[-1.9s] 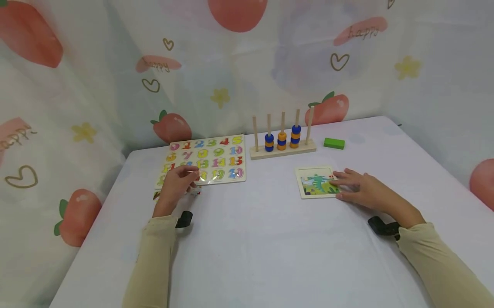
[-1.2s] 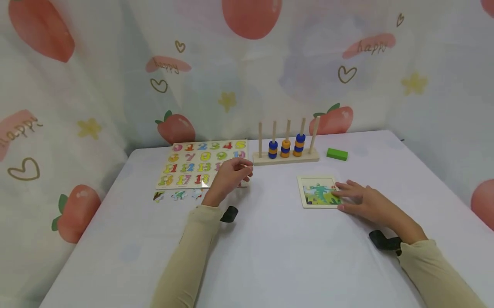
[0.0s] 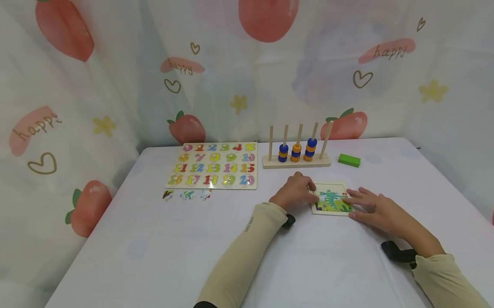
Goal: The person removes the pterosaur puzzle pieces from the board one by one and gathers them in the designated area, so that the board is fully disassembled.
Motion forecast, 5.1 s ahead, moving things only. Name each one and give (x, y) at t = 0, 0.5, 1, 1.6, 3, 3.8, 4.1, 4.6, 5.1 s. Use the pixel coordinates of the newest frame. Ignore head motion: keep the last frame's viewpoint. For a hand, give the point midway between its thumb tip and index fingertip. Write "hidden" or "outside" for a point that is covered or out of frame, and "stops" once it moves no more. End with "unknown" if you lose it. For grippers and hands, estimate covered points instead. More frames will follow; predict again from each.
pale blue jigsaw piece with teal wing tip: (321, 198) (321, 198) (320, 196) (322, 193) (303, 193) (262, 195) (246, 197) (226, 200) (195, 200)
left hand: (324, 195) (325, 196) (324, 196) (325, 192) (306, 190) (265, 192) (252, 192) (231, 194) (201, 194)

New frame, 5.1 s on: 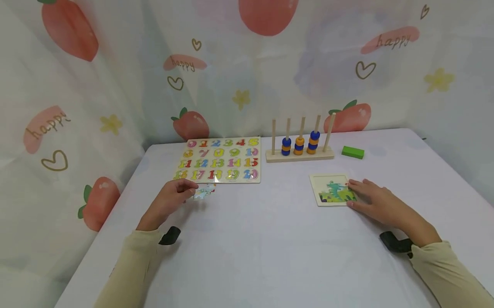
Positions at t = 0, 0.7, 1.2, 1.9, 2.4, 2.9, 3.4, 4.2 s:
pale blue jigsaw piece with teal wing tip: (200, 194) (176, 199) (171, 203) stops
left hand: (206, 189) (182, 196) (177, 199) (183, 187) (218, 174) (254, 173) (292, 174) (333, 178)

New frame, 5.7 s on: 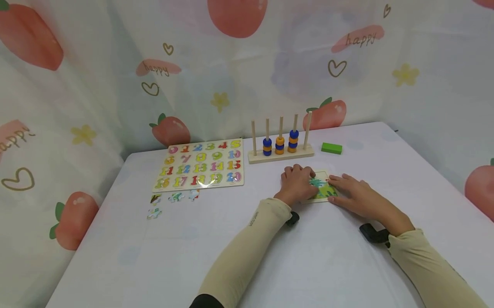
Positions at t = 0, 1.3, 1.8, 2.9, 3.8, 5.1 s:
teal pterosaur body jigsaw piece: (316, 183) (311, 180) (292, 185) (249, 195) (203, 193) (172, 207)
left hand: (323, 182) (315, 173) (297, 178) (256, 187) (210, 185) (183, 200)

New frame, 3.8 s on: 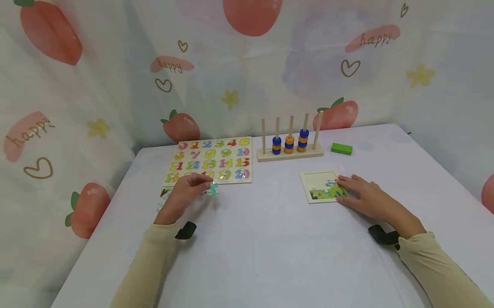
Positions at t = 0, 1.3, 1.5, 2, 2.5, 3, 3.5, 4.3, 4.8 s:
teal pterosaur body jigsaw piece: (213, 189) (182, 201) stops
left hand: (220, 182) (192, 196) (192, 194) (201, 175) (228, 170) (265, 168) (295, 168) (331, 173) (336, 171)

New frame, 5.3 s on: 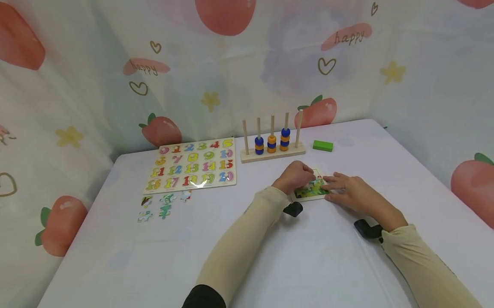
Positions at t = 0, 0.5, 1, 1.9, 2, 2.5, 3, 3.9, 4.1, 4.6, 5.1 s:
pale green jigsaw piece with red detail: (318, 181) (318, 180) (319, 180) (300, 178) (296, 179) (277, 185) (262, 189) (220, 192) (209, 192) (190, 201) (183, 204)
left hand: (322, 176) (320, 178) (323, 177) (304, 174) (301, 174) (281, 180) (267, 184) (226, 187) (215, 188) (197, 194) (191, 199)

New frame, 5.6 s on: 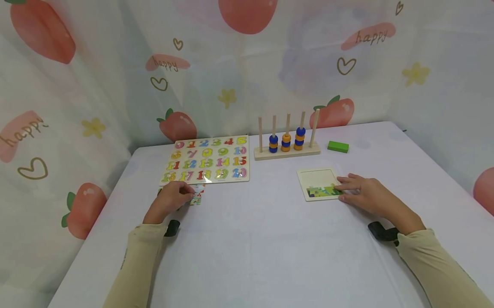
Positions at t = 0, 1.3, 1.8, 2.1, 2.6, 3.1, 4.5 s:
left hand: (203, 196) (244, 174) (272, 174) (291, 176) (319, 186) (321, 190) (318, 186)

